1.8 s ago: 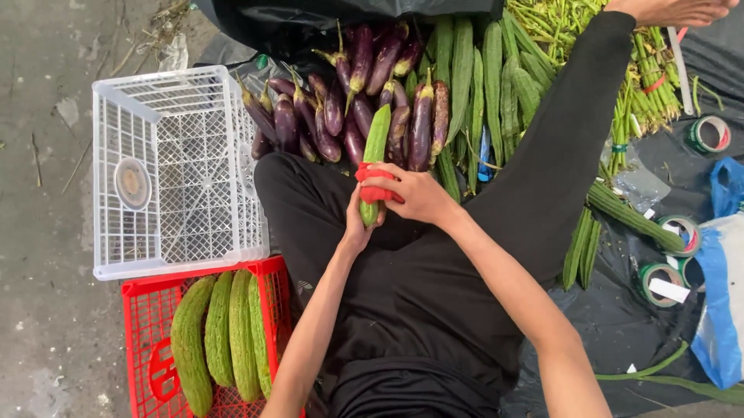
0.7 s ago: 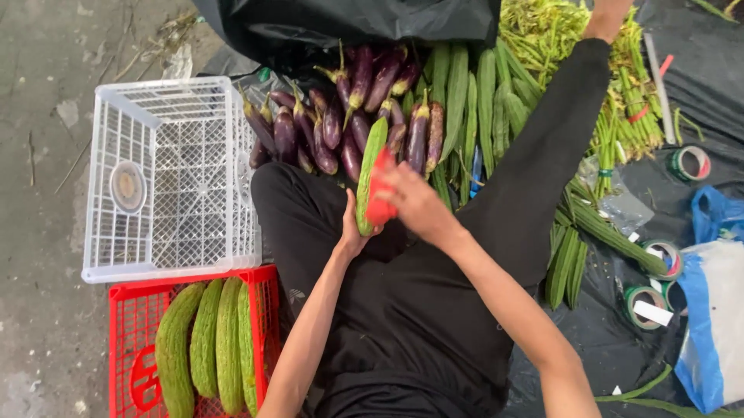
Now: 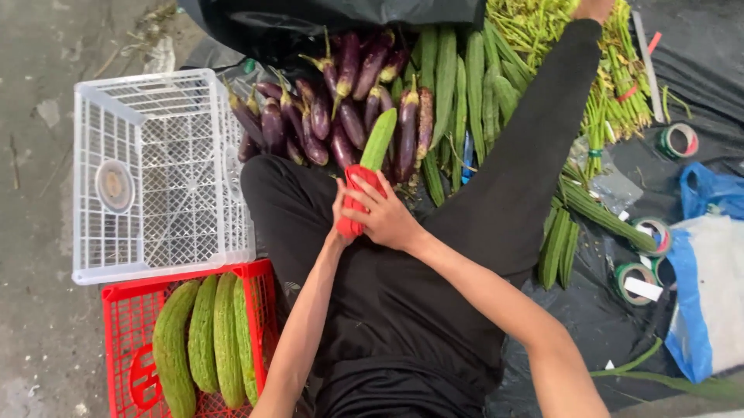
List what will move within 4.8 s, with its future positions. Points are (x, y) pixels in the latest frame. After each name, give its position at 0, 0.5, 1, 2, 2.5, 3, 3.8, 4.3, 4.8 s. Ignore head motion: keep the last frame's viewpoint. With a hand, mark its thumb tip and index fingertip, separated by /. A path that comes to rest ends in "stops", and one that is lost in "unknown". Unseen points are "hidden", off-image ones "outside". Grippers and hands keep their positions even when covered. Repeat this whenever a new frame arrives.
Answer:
red cloth: (358, 197) (365, 175) (357, 211) (369, 195) (382, 153) (358, 217) (372, 221) (412, 204) (379, 201)
left hand: (337, 176)/(371, 176) (321, 193)/(368, 201) (345, 178)/(378, 172) (340, 180)/(370, 196) (347, 174)/(368, 197) (343, 178)/(377, 173) (357, 175)/(379, 180) (361, 178)/(389, 183) (373, 187)/(388, 192)
right hand: (350, 222)/(342, 210) (362, 190)/(358, 180) (356, 224)/(344, 218) (361, 201)/(352, 196) (377, 158)/(374, 153) (366, 227)/(347, 221) (385, 227)/(358, 213) (415, 192)/(419, 202) (367, 221)/(368, 185)

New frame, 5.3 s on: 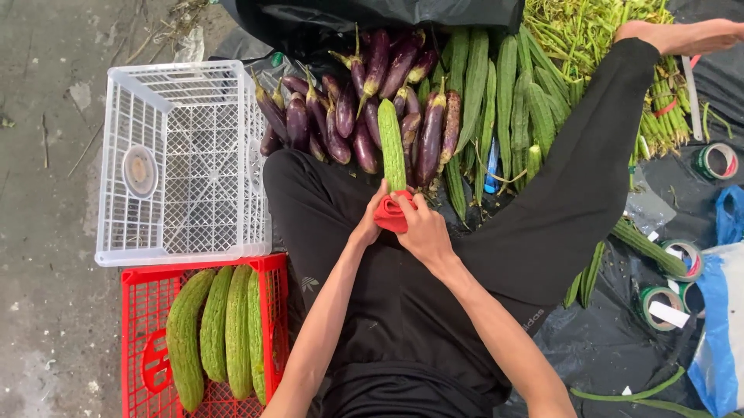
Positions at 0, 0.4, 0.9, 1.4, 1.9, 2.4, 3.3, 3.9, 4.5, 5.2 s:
red cloth: (393, 214) (386, 221) (385, 219) (389, 217) (393, 219) (392, 220) (395, 220) (394, 219) (394, 191) (394, 121)
left hand: (386, 180)/(405, 185) (394, 181)/(404, 197) (386, 184)/(399, 198) (379, 185)/(402, 190) (378, 181)/(404, 193) (378, 182)/(393, 191) (376, 182)/(393, 199) (377, 182)/(391, 195) (366, 178)/(393, 197) (376, 183)/(407, 201)
right hand: (399, 221)/(394, 198) (392, 224)/(390, 203) (384, 230)/(388, 205) (380, 229)/(392, 203) (381, 235)/(396, 210) (383, 237)/(393, 211) (381, 237)/(394, 209) (389, 233)/(395, 200) (390, 222)/(387, 177) (393, 137)/(394, 99)

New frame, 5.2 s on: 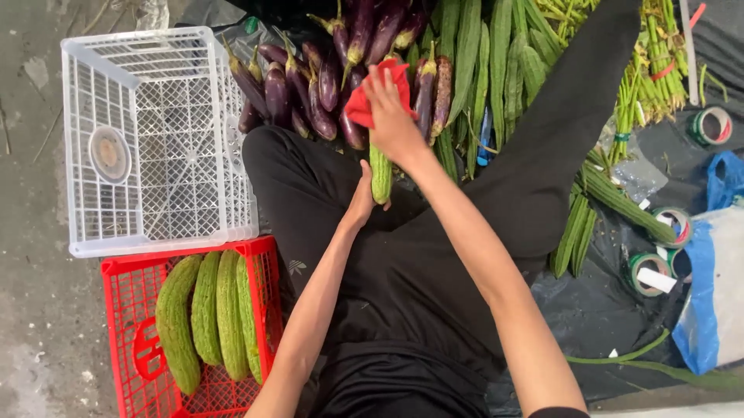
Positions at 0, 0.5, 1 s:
red cloth: (374, 95) (375, 190) (428, 110)
left hand: (358, 162)/(392, 179) (354, 156)/(384, 170) (371, 162)/(390, 162)
right hand: (375, 112)/(373, 70) (369, 211)/(365, 188) (421, 114)/(418, 99)

